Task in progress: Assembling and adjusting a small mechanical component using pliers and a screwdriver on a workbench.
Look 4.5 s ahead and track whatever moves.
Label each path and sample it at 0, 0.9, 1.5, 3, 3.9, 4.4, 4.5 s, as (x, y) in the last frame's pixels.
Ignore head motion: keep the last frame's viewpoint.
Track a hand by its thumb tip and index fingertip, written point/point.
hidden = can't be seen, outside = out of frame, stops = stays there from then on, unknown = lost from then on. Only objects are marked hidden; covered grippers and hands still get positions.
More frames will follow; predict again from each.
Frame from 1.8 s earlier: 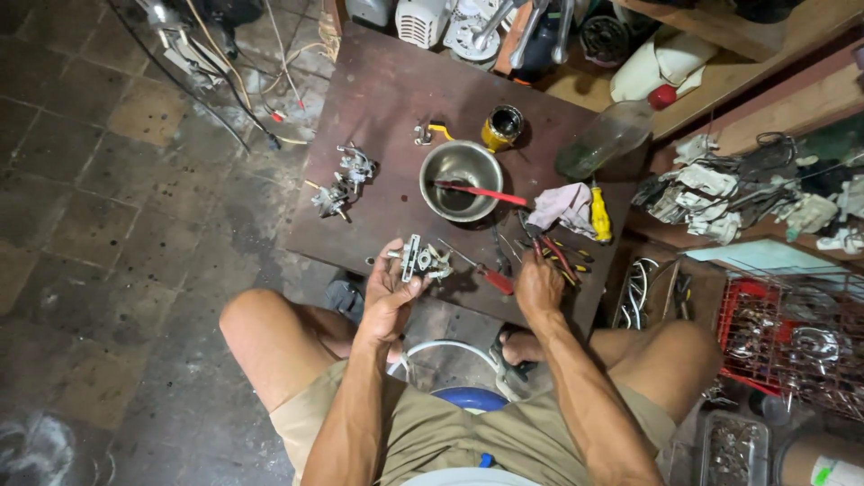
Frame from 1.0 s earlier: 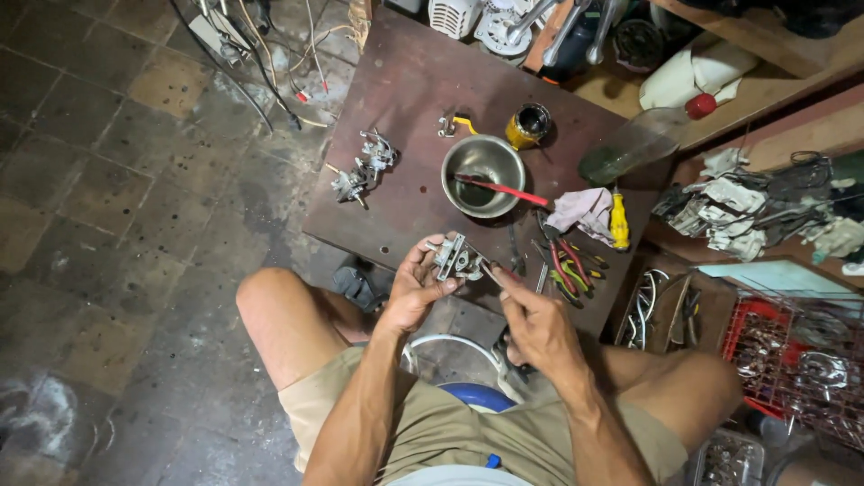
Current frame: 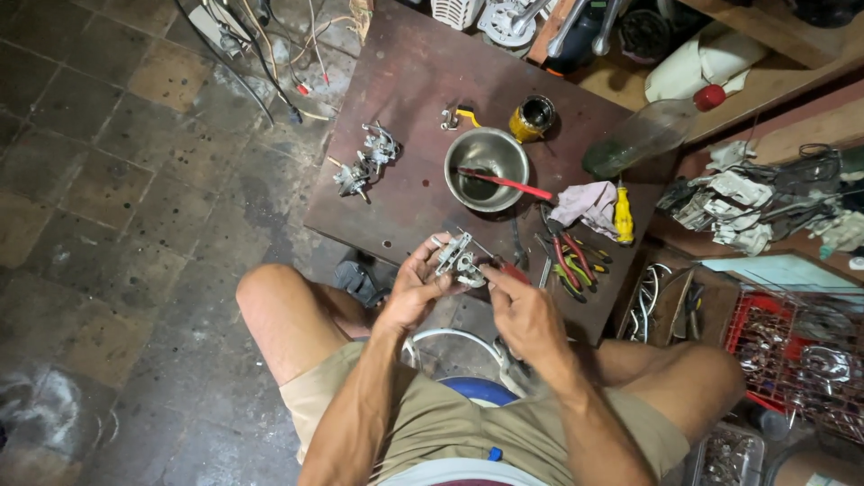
gray metal valve assembly: (459, 259) (466, 267) (467, 264) (462, 264) (472, 268) (442, 244) (444, 245)
thin metal pick: (481, 269) (487, 273) (487, 269) (483, 266) (518, 247) (534, 239) (545, 223)
left hand: (453, 276)/(449, 238) (464, 289)/(464, 242) (464, 286)/(463, 239) (450, 281)/(455, 239) (468, 291)/(468, 246) (422, 254)/(423, 230) (418, 250)/(426, 229)
right hand: (497, 296)/(478, 276) (513, 285)/(493, 281) (510, 302)/(494, 273) (510, 296)/(489, 274) (512, 316)/(500, 278) (546, 258)/(538, 248) (548, 256)/(539, 242)

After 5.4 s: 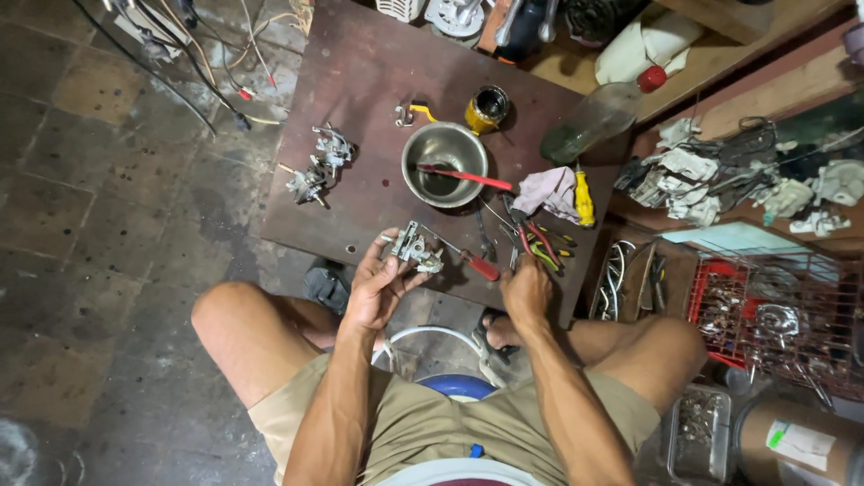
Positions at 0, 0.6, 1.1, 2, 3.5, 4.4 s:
gray metal valve assembly: (414, 250) (414, 250) (423, 250) (437, 276) (441, 273) (432, 279)
small steel wrench: (514, 259) (514, 271) (524, 268) (399, 280) (418, 278) (377, 286)
left hand: (393, 261)/(395, 235) (394, 262)/(395, 236) (401, 262)/(402, 233) (417, 272)/(434, 246) (451, 304)/(440, 253) (404, 255)/(440, 247)
right hand: (507, 270)/(515, 265) (500, 288)/(516, 275) (536, 277)/(519, 278) (475, 285)/(476, 282) (484, 277)/(491, 290) (493, 280)/(486, 277)

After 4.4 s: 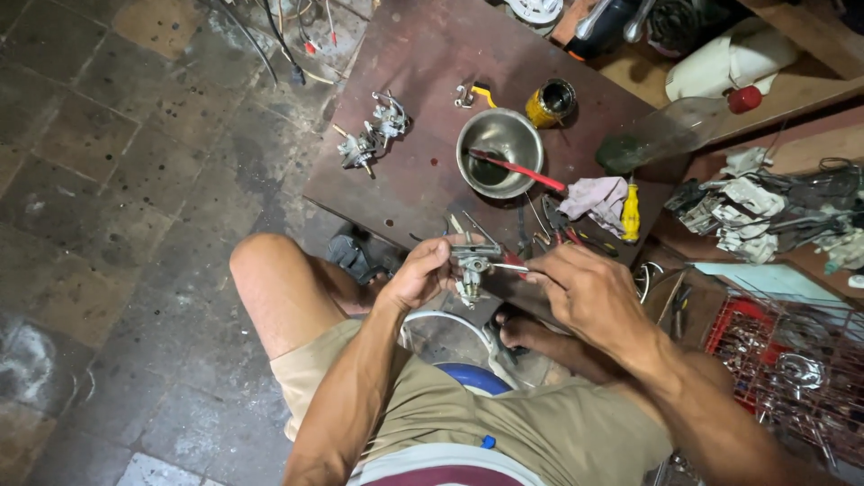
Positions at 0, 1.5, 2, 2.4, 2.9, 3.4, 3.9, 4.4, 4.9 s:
gray metal valve assembly: (471, 267) (476, 278) (484, 270) (475, 253) (473, 246) (473, 252) (475, 264) (473, 274) (472, 279)
small steel wrench: (513, 267) (504, 274) (508, 283) (514, 267) (515, 261) (509, 265) (511, 263) (507, 266) (493, 273)
left hand: (449, 238)/(483, 237) (461, 255)/(483, 251) (476, 287)/(489, 247) (477, 289)/(474, 232) (475, 281)/(465, 229) (479, 287)/(469, 235) (454, 253)/(481, 235) (460, 239)/(497, 241) (466, 237)/(480, 257)
right hand: (538, 279)/(531, 275) (519, 283)/(530, 287) (528, 285)/(531, 297) (525, 268)/(521, 273) (524, 269)/(518, 262) (520, 274)/(509, 268) (544, 266)/(539, 275) (538, 270)/(527, 277) (505, 286)/(510, 285)

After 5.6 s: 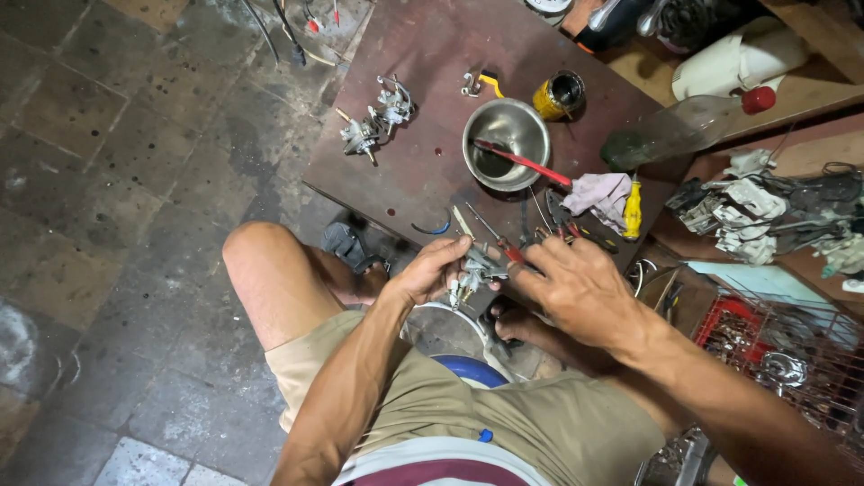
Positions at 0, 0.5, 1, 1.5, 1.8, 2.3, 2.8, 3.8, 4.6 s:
gray metal valve assembly: (475, 271) (479, 273) (478, 272) (478, 274) (470, 248) (462, 214) (455, 190) (473, 156) (468, 159)
small steel wrench: (502, 273) (509, 278) (506, 273) (510, 275) (553, 249) (548, 249) (544, 248) (544, 248) hidden
left hand: (477, 232)/(480, 263) (474, 242)/(493, 244) (468, 240)/(487, 243) (477, 249)/(497, 241) (456, 228)/(483, 209) (449, 224)/(449, 193) (456, 214)/(439, 172) (482, 172)/(466, 135) (492, 182)/(457, 143)
right hand: (519, 285)/(511, 278) (532, 287)/(524, 294) (521, 288)/(523, 286) (527, 283)/(528, 284) (560, 257)/(556, 246) (539, 202)/(537, 190) (538, 178)/(541, 186) (544, 195)/(535, 185) (531, 188)/(521, 181)

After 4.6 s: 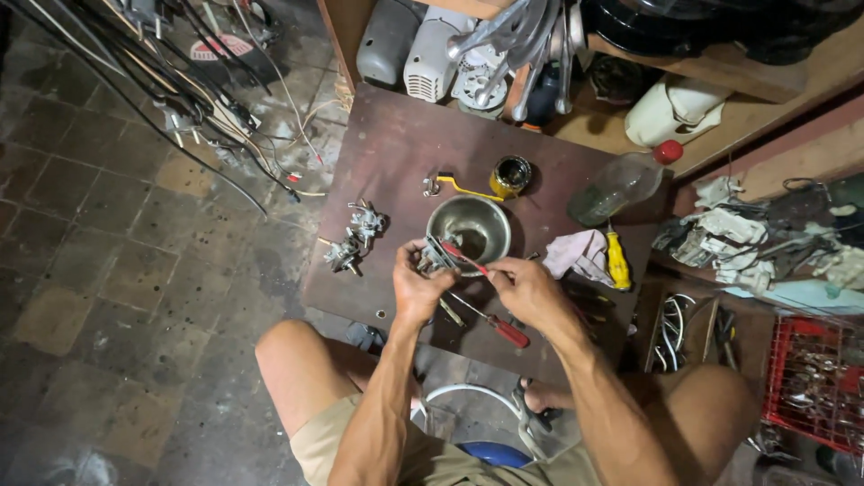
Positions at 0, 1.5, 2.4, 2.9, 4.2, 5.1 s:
gray metal valve assembly: (435, 257) (455, 228) (439, 252) (457, 249) (468, 241) (461, 250)
red toothbrush: (478, 266) (504, 260) (492, 265) (494, 260) (510, 260) (524, 237)
left hand: (460, 272)/(424, 244) (472, 255)/(450, 206) (449, 274)/(427, 236) (478, 268)/(445, 216) (483, 274)/(444, 185) (462, 278)/(435, 200)
right hand: (491, 274)/(482, 268) (519, 273)/(511, 265) (498, 270)/(494, 262) (500, 266)/(497, 263) (528, 267)/(518, 258) (540, 251)/(535, 245)

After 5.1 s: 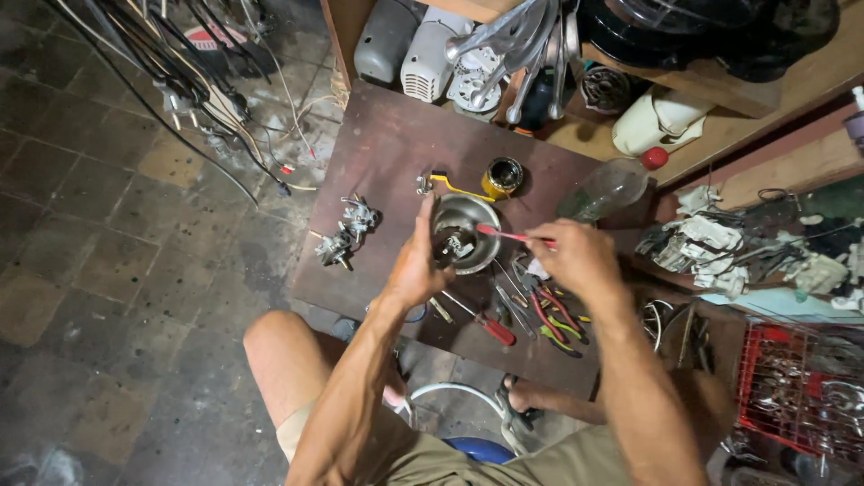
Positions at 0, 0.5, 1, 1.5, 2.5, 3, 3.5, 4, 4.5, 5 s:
gray metal valve assembly: (455, 246) (462, 274) (430, 313) (397, 321) (386, 303) (374, 300) (388, 317) (390, 323) (374, 323) (369, 325)
red toothbrush: (516, 236) (486, 246) stops
yellow-handled screwdriver: (603, 262) (603, 262) (603, 262) (601, 253) (459, 438) (454, 458) outside outside outside (436, 485)
left hand: (454, 273)/(431, 195) (463, 299)/(458, 220) (397, 303)/(418, 298) (375, 310)/(394, 310) (342, 304)/(383, 306) (338, 304)/(376, 307) (373, 313)/(388, 323) (374, 319)/(387, 329) (361, 319)/(374, 330) (362, 325)/(369, 331)
right hand: (531, 250)/(526, 244) (482, 278)/(485, 264) (454, 324)/(451, 321) (599, 268)/(610, 266) (469, 447)/(474, 412) (475, 446)/(465, 437) unknown

